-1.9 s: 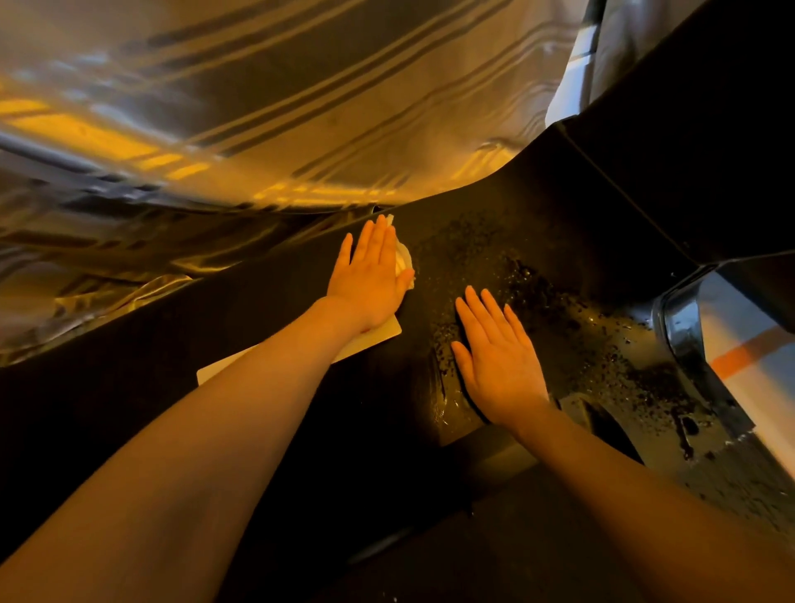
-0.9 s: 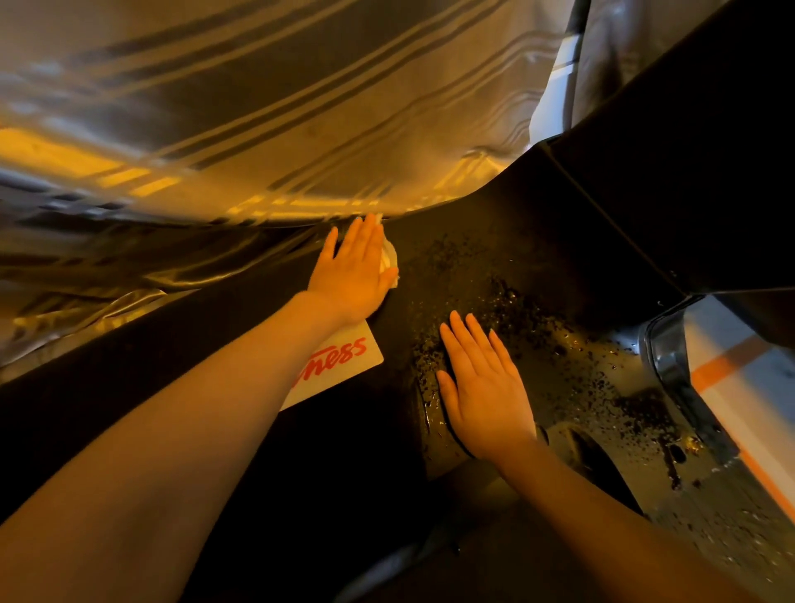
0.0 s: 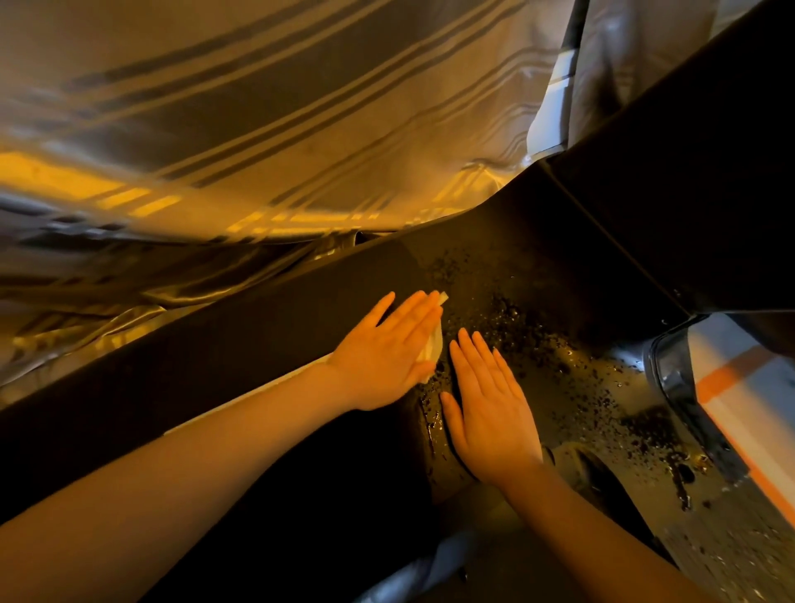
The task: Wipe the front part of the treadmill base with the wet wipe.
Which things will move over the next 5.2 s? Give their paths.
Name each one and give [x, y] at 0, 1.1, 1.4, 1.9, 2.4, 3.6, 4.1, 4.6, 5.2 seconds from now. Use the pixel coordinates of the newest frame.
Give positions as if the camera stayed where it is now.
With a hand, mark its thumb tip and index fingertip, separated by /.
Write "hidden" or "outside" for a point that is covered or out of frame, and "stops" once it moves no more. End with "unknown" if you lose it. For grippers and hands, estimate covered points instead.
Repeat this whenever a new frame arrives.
white wet wipe: [426, 331] [454, 296] [459, 260] [483, 255] [453, 298] [406, 345] [400, 356] [413, 377] [493, 334]
left hand: [431, 359]/[433, 305] [454, 314]/[470, 265] [466, 277]/[465, 232] [490, 277]/[488, 230] [460, 318]/[458, 267] [351, 380]/[331, 340] [348, 389]/[329, 347] [349, 387]/[329, 342] [365, 394]/[330, 348]
right hand: [441, 387]/[455, 343] [453, 385]/[484, 342] [453, 385]/[485, 342] [453, 387]/[485, 343] [453, 385]/[483, 340] [388, 371]/[387, 330] [400, 377]/[388, 333] [398, 410]/[401, 350] [459, 375]/[484, 311]

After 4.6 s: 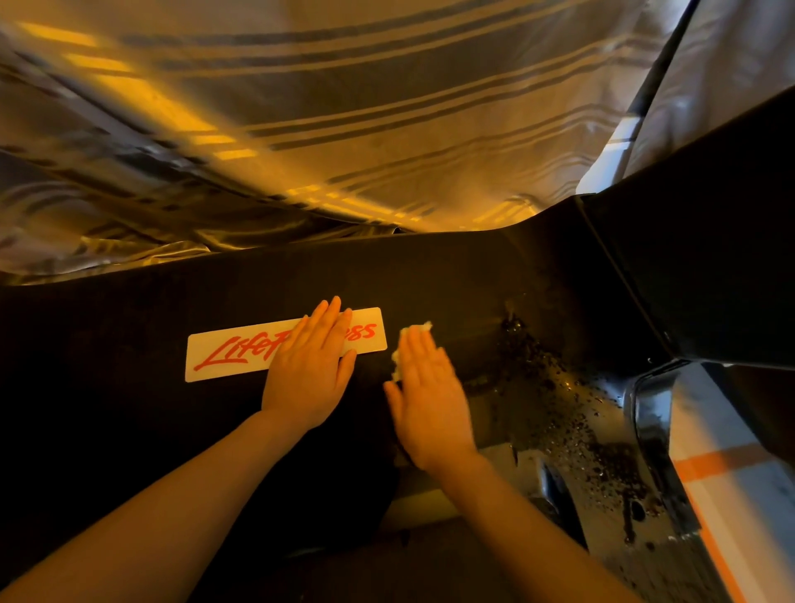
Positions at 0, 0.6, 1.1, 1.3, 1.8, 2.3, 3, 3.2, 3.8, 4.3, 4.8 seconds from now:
white wet wipe: [411, 349] [492, 334] [518, 306] [532, 337] [435, 370] [470, 374] [459, 386] [388, 409] [432, 420] [393, 443] [386, 448]
left hand: [353, 345]/[347, 303] [366, 352]/[347, 308] [366, 351]/[344, 312] [367, 350]/[345, 313] [365, 349]/[346, 307] [351, 383]/[338, 338] stops
right hand: [390, 373]/[407, 325] [452, 359]/[490, 315] [478, 328]/[516, 287] [493, 365]/[529, 321] [398, 413]/[430, 350] [426, 406]/[465, 353] [418, 418]/[454, 368] [352, 458]/[381, 394] [390, 466]/[426, 403] [425, 480]/[392, 434] [401, 479]/[365, 445]

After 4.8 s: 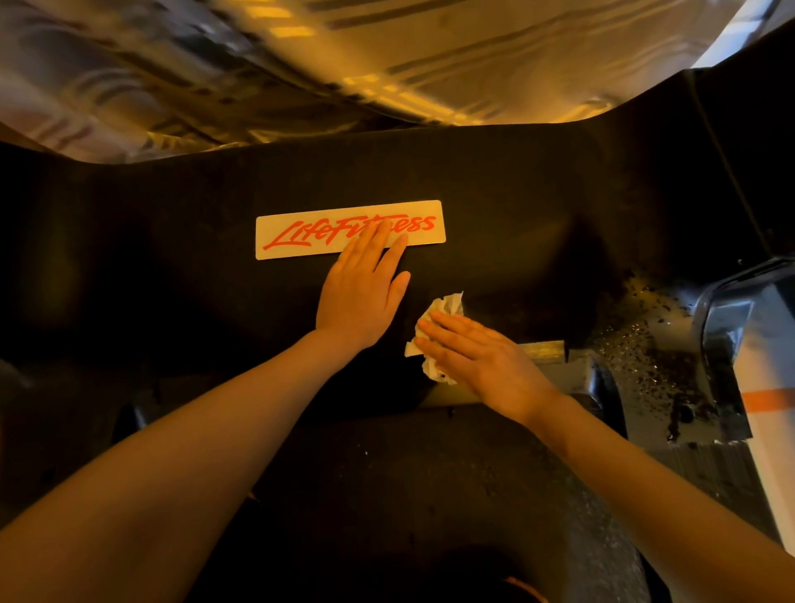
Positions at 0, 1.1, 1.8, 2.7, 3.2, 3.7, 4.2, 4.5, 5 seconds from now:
white wet wipe: [439, 336] [504, 373] [501, 369] [546, 362] [603, 292] [616, 331] [682, 348] [672, 364] [665, 377]
left hand: [404, 272]/[395, 232] [404, 272]/[396, 233] [404, 271]/[396, 230] [503, 302]/[499, 260] [513, 302]/[507, 260] stops
right hand: [450, 365]/[419, 329] [493, 394]/[492, 358] [489, 385]/[487, 356] [532, 385]/[536, 345] [581, 307]/[591, 269] [590, 354]/[611, 313] [651, 351]/[695, 331] [638, 369]/[685, 348] [627, 385]/[678, 362]

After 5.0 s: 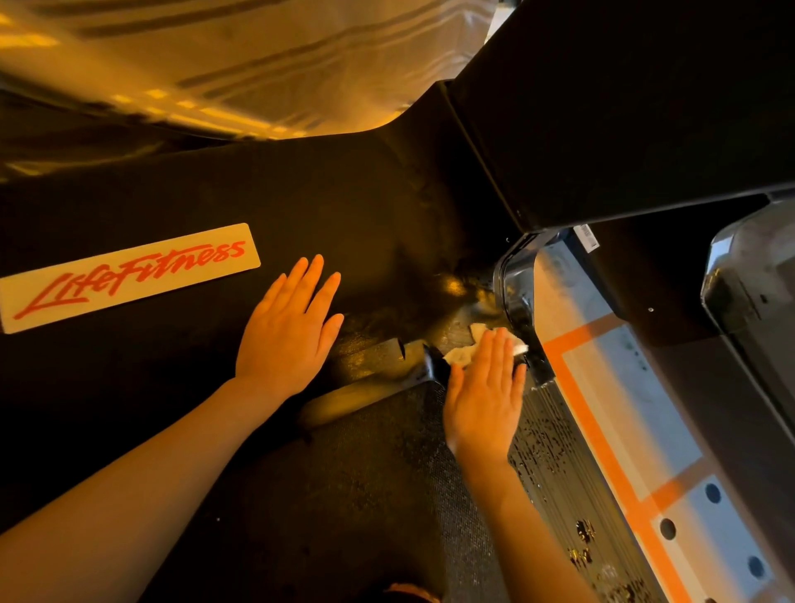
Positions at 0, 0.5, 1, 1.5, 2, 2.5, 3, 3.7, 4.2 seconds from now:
white wet wipe: [486, 347] [486, 376] [470, 358] [496, 330] [506, 316] [524, 368] [511, 343] [477, 359] [499, 401]
left hand: [338, 311]/[328, 274] [337, 311]/[329, 275] [336, 311]/[328, 274] [336, 311]/[328, 274] [337, 313]/[327, 275] [335, 313]/[327, 275] [339, 311]/[327, 276] [336, 308]/[327, 275] [390, 324]/[382, 279]
right hand: [459, 362]/[493, 331] [462, 388]/[487, 357] [450, 377]/[470, 339] [467, 340]/[502, 312] [477, 318]/[519, 298] [497, 373]/[536, 351] [483, 344]/[524, 325] [448, 377]/[482, 347] [467, 414]/[504, 384]

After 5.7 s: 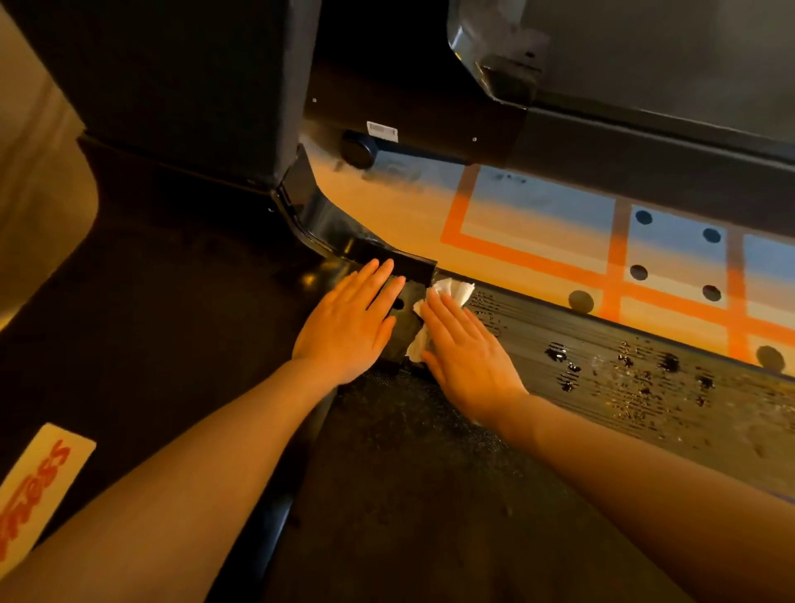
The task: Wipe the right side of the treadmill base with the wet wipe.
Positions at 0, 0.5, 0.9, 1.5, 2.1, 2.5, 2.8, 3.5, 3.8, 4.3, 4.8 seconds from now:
white wet wipe: [441, 312] [443, 315] [434, 336] [444, 307] [443, 320] [448, 304] [445, 309] [447, 293] [437, 321] [439, 312] [441, 300]
right hand: [420, 347]/[422, 296] [419, 327]/[438, 277] [416, 353]/[429, 310] [424, 316]/[441, 274] [430, 332]/[439, 287] [421, 339]/[426, 308] [423, 339]/[431, 309] [436, 317]/[446, 292] [428, 338]/[430, 306] [428, 328]/[428, 303] [427, 315]/[434, 277]

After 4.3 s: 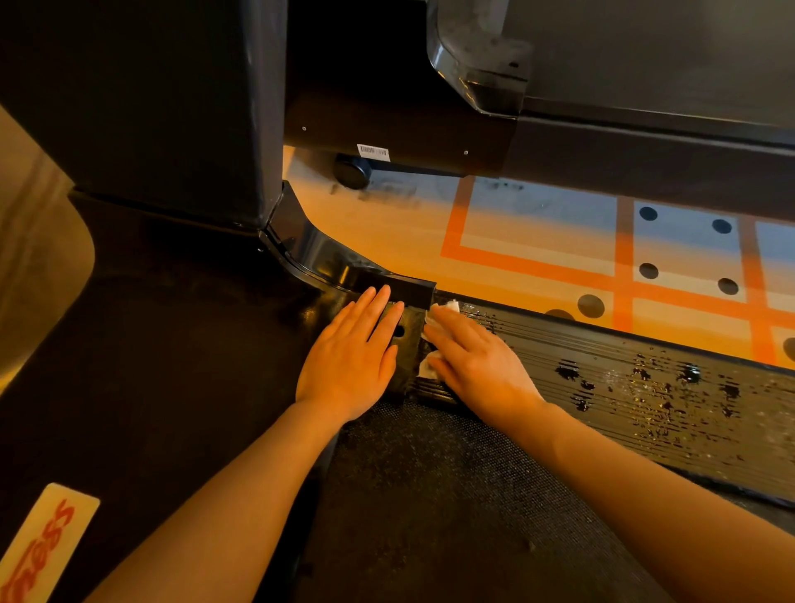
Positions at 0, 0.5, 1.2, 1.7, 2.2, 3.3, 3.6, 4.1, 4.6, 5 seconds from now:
white wet wipe: [441, 336] [443, 323] [461, 342] [473, 329] [487, 343] [540, 352] [546, 376] [557, 352] [489, 381] [563, 404]
left hand: [391, 342]/[390, 302] [390, 342]/[390, 303] [391, 341]/[390, 302] [391, 341]/[389, 301] [425, 330]/[418, 287] [443, 324]/[434, 284] stops
right hand: [432, 354]/[429, 327] [430, 340]/[434, 299] [449, 358]/[454, 319] [457, 341]/[467, 296] [473, 359]/[482, 313] [520, 366]/[539, 321] [524, 398]/[544, 354] [538, 366]/[554, 322] [474, 406]/[481, 357] [549, 432]/[555, 380]

